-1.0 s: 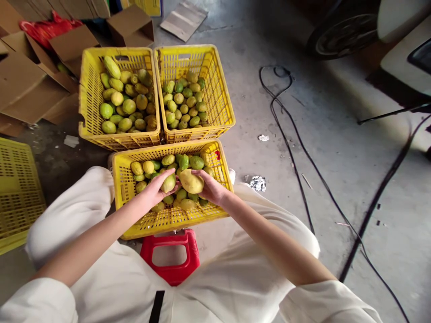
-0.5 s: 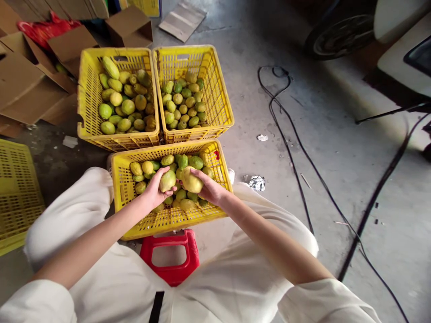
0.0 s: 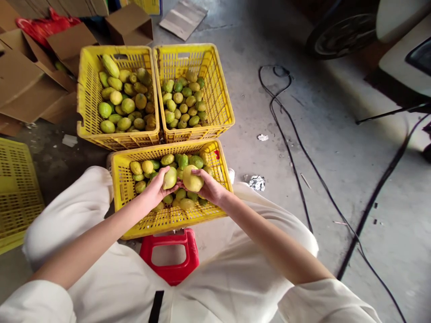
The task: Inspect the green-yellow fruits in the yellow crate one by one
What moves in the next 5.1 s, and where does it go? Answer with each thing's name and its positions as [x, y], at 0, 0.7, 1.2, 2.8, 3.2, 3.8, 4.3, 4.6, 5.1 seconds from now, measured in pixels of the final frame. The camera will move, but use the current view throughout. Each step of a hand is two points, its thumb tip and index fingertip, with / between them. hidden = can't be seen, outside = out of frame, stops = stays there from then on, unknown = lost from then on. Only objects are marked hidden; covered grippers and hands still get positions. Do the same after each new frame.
left hand: [171, 167]/[175, 169] [182, 176]/[178, 175] [176, 172]/[175, 171] [178, 175]/[174, 167] [173, 171]/[171, 170] [174, 173]/[169, 171] [169, 170]/[166, 171] [168, 169]/[167, 172] [169, 168]/[170, 170]

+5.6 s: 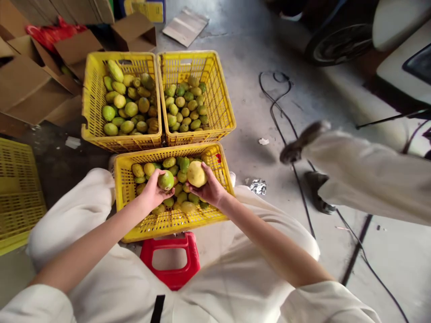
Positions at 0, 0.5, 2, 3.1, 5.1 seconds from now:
small green fruit: [166, 180] [167, 177] [158, 172] [174, 198] [184, 118]
oval yellow fruit: [196, 174] [193, 173] [200, 176] [197, 189] hidden
left hand: [166, 171]/[167, 173] [165, 166]/[168, 168] [158, 160]/[159, 161] [174, 184]/[171, 186] [158, 108]/[174, 110]
right hand: [198, 161]/[191, 169] [198, 161]/[191, 168] [200, 162]/[197, 164] [196, 180]/[195, 181] [275, 156]/[226, 151]

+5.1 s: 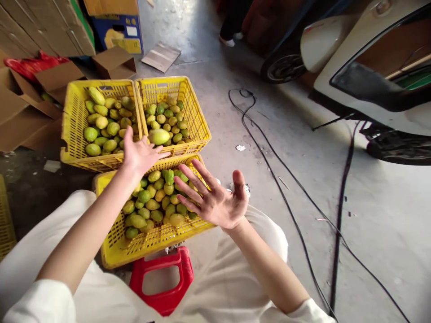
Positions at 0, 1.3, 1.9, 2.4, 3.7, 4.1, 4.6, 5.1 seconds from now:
left hand: [133, 130]/[150, 129] [140, 199]/[142, 186] [141, 203]/[144, 178] [146, 196]/[149, 172] [156, 186]/[152, 156] [158, 183]/[153, 155] [128, 178]/[151, 167] [161, 206]/[161, 204]
right hand: [230, 163]/[193, 162] [195, 168]/[182, 173] [189, 171]/[177, 174] [174, 229]/[174, 220] [188, 224]/[183, 218] [143, 213]/[146, 215] [139, 210]/[141, 220] [177, 217]/[178, 215]

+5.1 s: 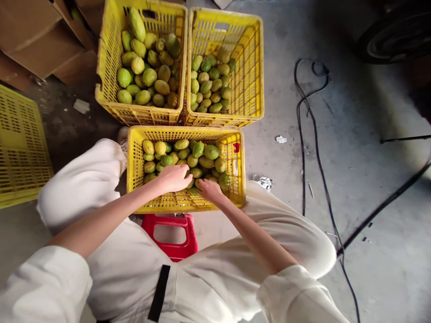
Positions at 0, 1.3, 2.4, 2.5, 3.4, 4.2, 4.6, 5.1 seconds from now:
large yellow-green fruit: hidden hidden hidden hidden [181, 154] [128, 111] [106, 103] [101, 96]
blemished green fruit: hidden hidden hidden hidden [204, 160] [281, 145] [304, 147] [319, 139]
left hand: [189, 174]/[187, 172] [166, 173]/[171, 164] [158, 187]/[168, 183] [159, 187]/[167, 183] [189, 156]/[187, 149] [114, 85]/[132, 91] [83, 78]/[108, 76] [72, 67]/[103, 71]
right hand: [196, 189]/[196, 187] [186, 184]/[183, 182] [188, 187]/[188, 183] [188, 185]/[189, 182] [207, 151]/[203, 153] [291, 134]/[280, 130] [325, 135]/[310, 130] [327, 133]/[323, 116]

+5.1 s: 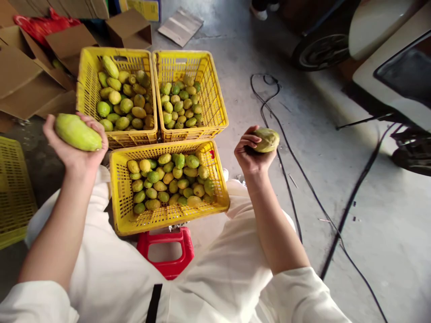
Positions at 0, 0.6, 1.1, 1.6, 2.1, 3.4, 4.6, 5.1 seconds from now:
large yellow-green fruit: [78, 133] [123, 149] [122, 146] [123, 145] [148, 149] [141, 155] hidden [147, 154]
blemished green fruit: [265, 140] [235, 144] [220, 145] [208, 148] [202, 149] [204, 159] [203, 156] [204, 155]
left hand: [52, 115]/[78, 115] [117, 136]/[121, 136] [116, 132]/[118, 136] [119, 128]/[121, 131] [145, 134]/[150, 137] [144, 140]/[148, 144] unknown
right hand: [268, 135]/[262, 122] [242, 132]/[231, 136] [222, 134]/[219, 135] [209, 134]/[203, 135] [205, 136]/[196, 141] [203, 146]/[203, 148] [200, 142]/[200, 146] [203, 139]/[202, 144]

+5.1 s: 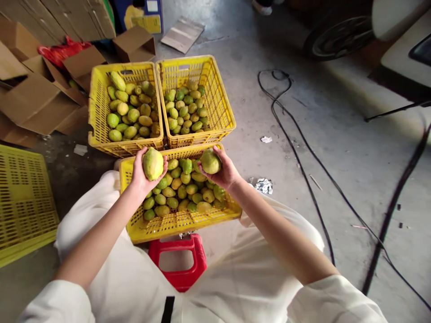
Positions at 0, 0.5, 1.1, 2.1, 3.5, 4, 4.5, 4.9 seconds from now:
large yellow-green fruit: [153, 163] [149, 169] [167, 165] [153, 169] [157, 168] [160, 167] [165, 164] [165, 167]
left hand: [148, 146]/[157, 150] [144, 154]/[149, 157] [162, 145]/[170, 151] [146, 159]/[151, 161] [151, 154]/[155, 157] [161, 156]/[165, 158] [162, 157]/[167, 154] [164, 157]/[166, 155]
right hand: [209, 145]/[208, 150] [207, 145]/[206, 150] [211, 143]/[203, 150] [210, 143]/[203, 151] [204, 149]/[204, 152] [201, 150]/[201, 153] [202, 149]/[199, 153] [198, 154]/[197, 155]

